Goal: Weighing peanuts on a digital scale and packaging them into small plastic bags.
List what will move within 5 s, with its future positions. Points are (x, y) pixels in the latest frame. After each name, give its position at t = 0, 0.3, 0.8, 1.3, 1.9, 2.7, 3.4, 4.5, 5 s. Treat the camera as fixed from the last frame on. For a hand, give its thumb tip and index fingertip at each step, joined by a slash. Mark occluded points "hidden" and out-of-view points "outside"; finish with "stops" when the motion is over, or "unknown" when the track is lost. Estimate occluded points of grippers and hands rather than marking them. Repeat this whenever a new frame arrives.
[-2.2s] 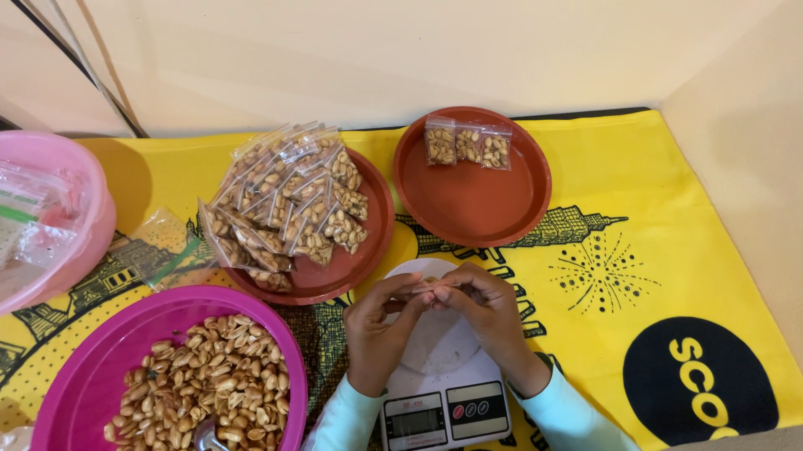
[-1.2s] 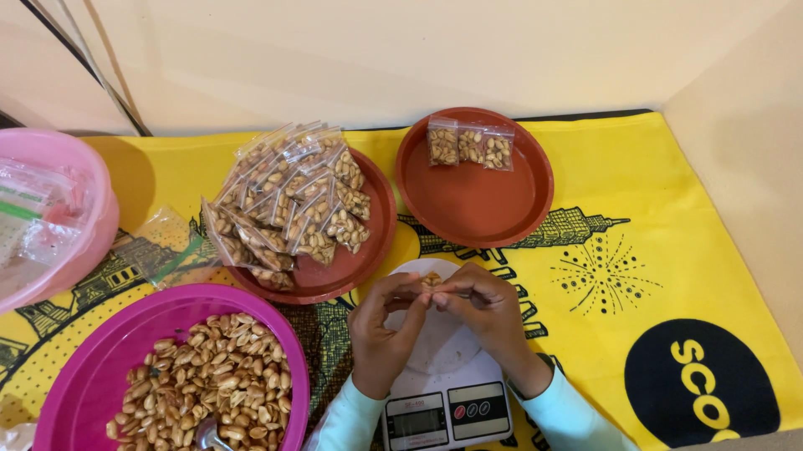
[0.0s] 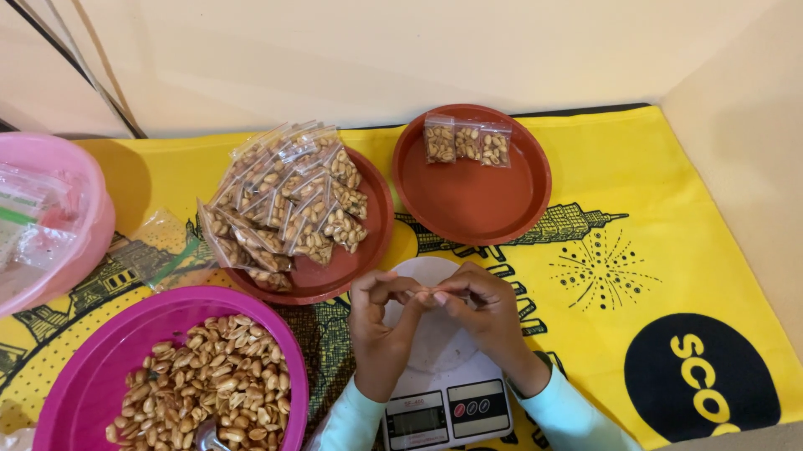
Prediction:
small clear zip bag of peanuts: (424, 296) (424, 295) (427, 301) (423, 300) (434, 272) (440, 280) (440, 280) (425, 274) (435, 264)
left hand: (429, 296)/(395, 279) (415, 292)/(391, 285) (423, 293)/(392, 275) (395, 282)/(368, 269) (441, 295)/(435, 272) (442, 298)/(433, 274) (430, 291)/(423, 278) (427, 295)/(412, 272) (431, 292)/(422, 268)
right hand: (435, 295)/(433, 294) (431, 295)/(444, 302) (437, 290)/(474, 301) (422, 314)/(419, 284) (440, 288)/(438, 264) (443, 279)/(438, 272) (453, 271)/(437, 274) (435, 296)/(437, 284) (446, 285)/(446, 270)

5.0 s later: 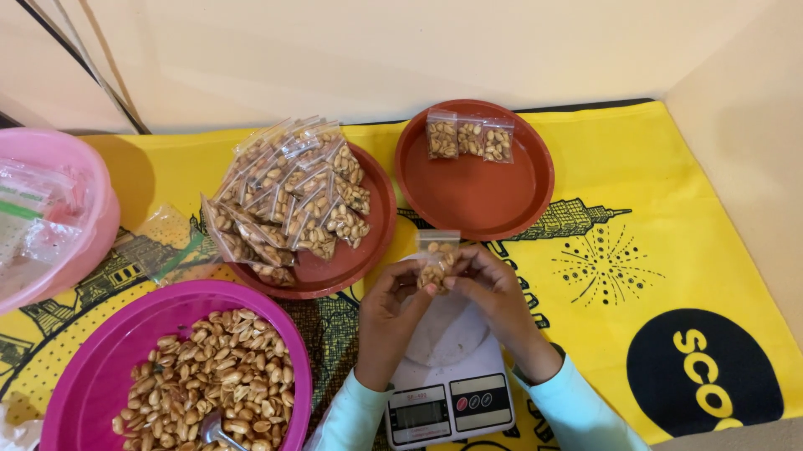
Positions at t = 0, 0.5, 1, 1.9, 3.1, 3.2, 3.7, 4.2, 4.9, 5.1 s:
small clear zip bag of peanuts: (437, 259) (437, 261) (437, 259) (439, 274) (437, 283) (437, 282) (438, 260) (429, 255) (435, 257) (439, 260)
right hand: (447, 280)/(447, 266) (450, 272)/(454, 255) (443, 282)/(452, 249) (437, 289)/(430, 267) (435, 287)/(431, 278) (433, 290)/(429, 277) (441, 280)/(443, 274) (439, 290)/(441, 257) (441, 288)/(445, 262) (442, 289)/(439, 268)

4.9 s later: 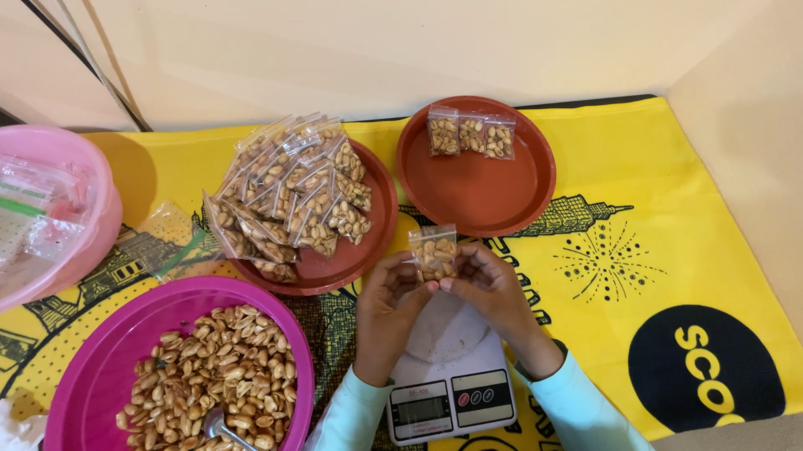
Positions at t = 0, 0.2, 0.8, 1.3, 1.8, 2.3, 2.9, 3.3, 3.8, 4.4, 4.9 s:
small clear zip bag of peanuts: (435, 253) (440, 257) (443, 260) (442, 248) (442, 248) (435, 247) (441, 251) (430, 256) (438, 263) (443, 272) (438, 277)
left hand: (437, 287)/(414, 255) (437, 289)/(414, 253) (434, 286)/(417, 254) (428, 279)/(411, 247) (431, 278)/(417, 253) (429, 278)/(413, 255) (430, 284)/(415, 254) (442, 286)/(425, 261) (435, 278)/(433, 269) (443, 280)/(438, 279) (432, 276)/(433, 280)
right hand: (442, 284)/(446, 258) (443, 285)/(439, 264) (440, 282)/(441, 250) (441, 288)/(446, 251) (440, 289)/(446, 244) (442, 280)/(445, 245) (442, 283)/(446, 239) (445, 278)/(444, 258) (440, 275)/(444, 267) (452, 265)/(450, 269) (437, 276)/(440, 271)

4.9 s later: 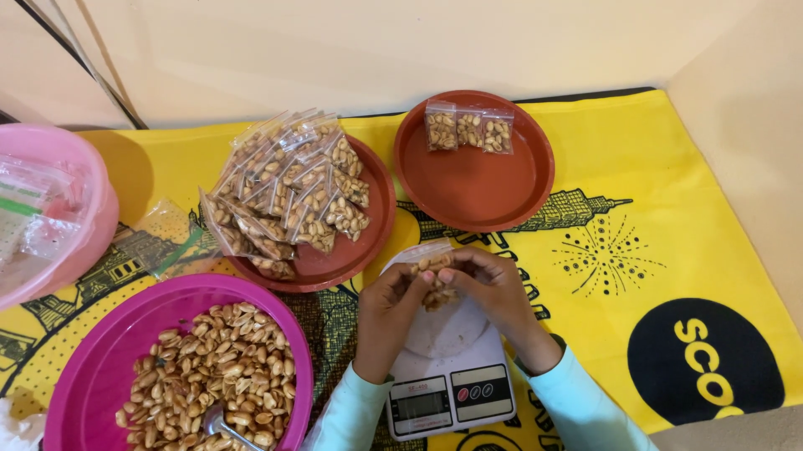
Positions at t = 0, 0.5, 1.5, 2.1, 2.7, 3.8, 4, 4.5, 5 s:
small clear zip bag of peanuts: (435, 273) (432, 272) (425, 249) (424, 250) (433, 252) (490, 127) (489, 128) (488, 124) (438, 135)
left hand: (430, 272)/(431, 276) (426, 272)/(428, 278) (434, 280)/(418, 247) (424, 276)/(411, 242) (431, 276)/(420, 249) (397, 260)/(406, 252) stops
right hand: (435, 272)/(437, 268) (436, 271)/(436, 265) (438, 278)/(440, 254) (443, 261)/(438, 244) (446, 268)/(455, 233) (486, 118)/(489, 110) (483, 117)/(486, 111) (488, 122)/(484, 111) (432, 139)/(422, 129)

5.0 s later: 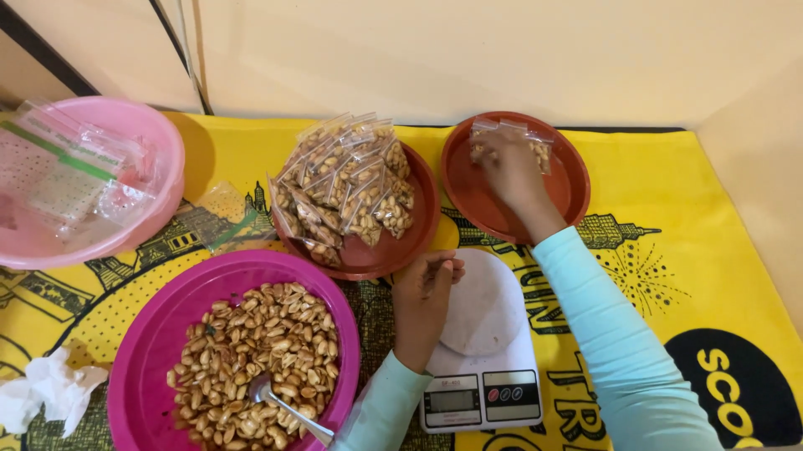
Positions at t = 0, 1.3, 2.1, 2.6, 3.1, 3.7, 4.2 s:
small clear zip bag of peanuts: (483, 150) (484, 268) (478, 308) stops
left hand: (447, 264)/(454, 256) (434, 279)/(438, 279) (438, 275)/(439, 284) (427, 351)/(432, 343) (416, 398)/(425, 391) (462, 418)/(464, 402) (462, 446)/(468, 434)
right hand: (479, 154)/(470, 143) (504, 289)/(497, 281) (611, 367)/(597, 385) (603, 370)/(593, 377) (547, 406)/(542, 406) (674, 399)/(662, 389) (595, 394)/(597, 385)

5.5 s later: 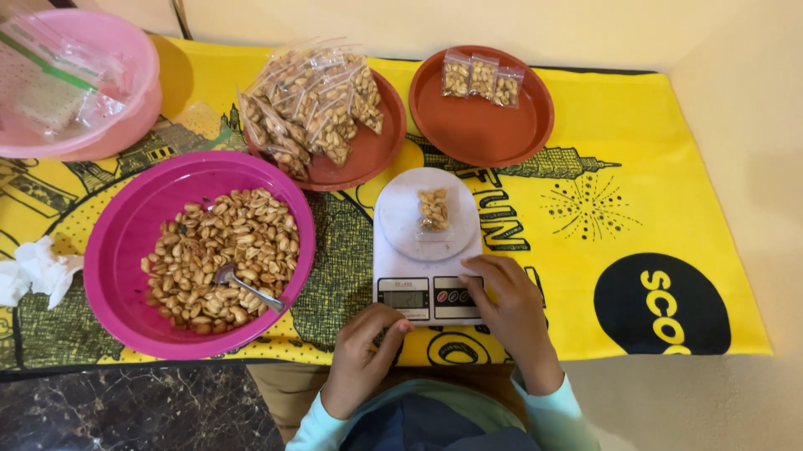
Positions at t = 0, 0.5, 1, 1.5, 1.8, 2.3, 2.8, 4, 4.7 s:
small clear zip bag of peanuts: (433, 212) (431, 211) (420, 312) (421, 316) (417, 325) (412, 322) (416, 324) stops
left hand: (405, 323)/(411, 328) (396, 317)/(404, 327) (412, 318)/(417, 313) (413, 328)/(416, 334) (419, 344)/(419, 352) (420, 343)/(418, 357) (425, 345)/(429, 346) (420, 349)/(415, 355) (426, 346)/(415, 300)
right hand: (464, 279)/(465, 263) (452, 248)/(445, 234) (430, 308)/(431, 301) (433, 337)/(438, 337) (420, 359)/(425, 343) (420, 365)/(420, 331) (432, 346)/(429, 329) (427, 348)/(438, 339) (425, 329)/(429, 323)

